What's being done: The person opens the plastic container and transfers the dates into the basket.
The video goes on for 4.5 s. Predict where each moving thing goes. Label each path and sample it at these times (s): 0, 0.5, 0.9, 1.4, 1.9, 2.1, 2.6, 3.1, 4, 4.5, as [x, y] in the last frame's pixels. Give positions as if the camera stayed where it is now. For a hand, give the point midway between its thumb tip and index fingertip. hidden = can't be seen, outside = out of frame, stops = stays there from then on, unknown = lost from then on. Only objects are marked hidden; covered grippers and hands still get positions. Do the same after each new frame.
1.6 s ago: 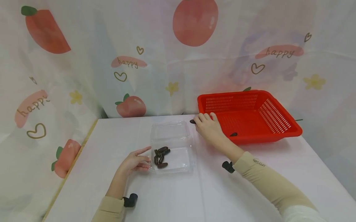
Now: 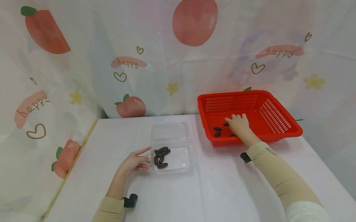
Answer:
dark brown date: [226, 125] [231, 130] stops
right hand: [234, 122] [234, 122] [232, 117] [211, 115] [183, 138] [178, 144] [174, 150] stops

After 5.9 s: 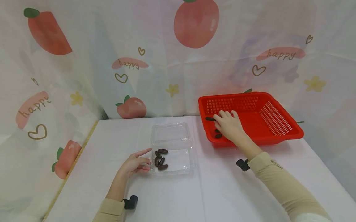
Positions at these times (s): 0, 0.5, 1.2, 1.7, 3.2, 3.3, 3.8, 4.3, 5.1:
dark brown date: [210, 119] [222, 117] [224, 124] [229, 126] stops
right hand: [221, 121] [231, 118] [231, 122] [231, 120] [174, 157] [174, 159] [173, 163] [171, 165] [170, 167]

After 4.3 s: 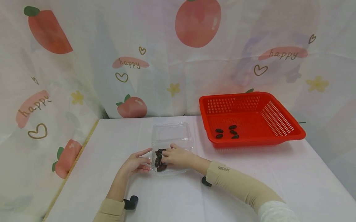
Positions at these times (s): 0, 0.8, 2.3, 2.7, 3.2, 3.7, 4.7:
dark brown date: [162, 168] [161, 168] [188, 131] [207, 121] [227, 118] [239, 118] [243, 128]
right hand: [172, 165] [171, 167] [199, 132] [217, 123] [237, 121] [248, 121] [250, 122]

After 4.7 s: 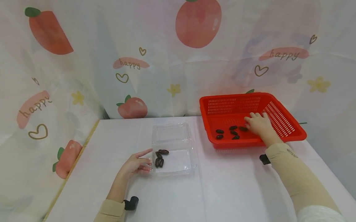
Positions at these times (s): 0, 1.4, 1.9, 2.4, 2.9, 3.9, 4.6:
dark brown date: [161, 163] [161, 163] [161, 163] [161, 163] [163, 163] [165, 156] [184, 132]
right hand: [251, 123] [187, 138] [173, 154] [170, 159] [171, 160] [173, 155] [193, 132]

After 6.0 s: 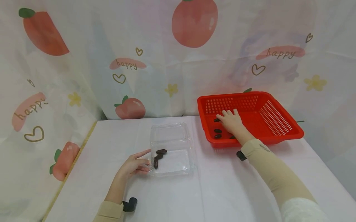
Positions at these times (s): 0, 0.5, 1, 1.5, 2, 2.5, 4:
right hand: [225, 119] [225, 122] [225, 122] [216, 112] [184, 131] [171, 150] [174, 151]

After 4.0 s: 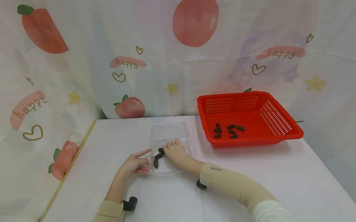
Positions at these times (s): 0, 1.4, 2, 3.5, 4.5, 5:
dark brown date: [161, 150] [166, 145] [179, 130] [241, 110] [245, 121] [249, 125]
right hand: [174, 151] [177, 144] [191, 130] [251, 112] [253, 118] [251, 118]

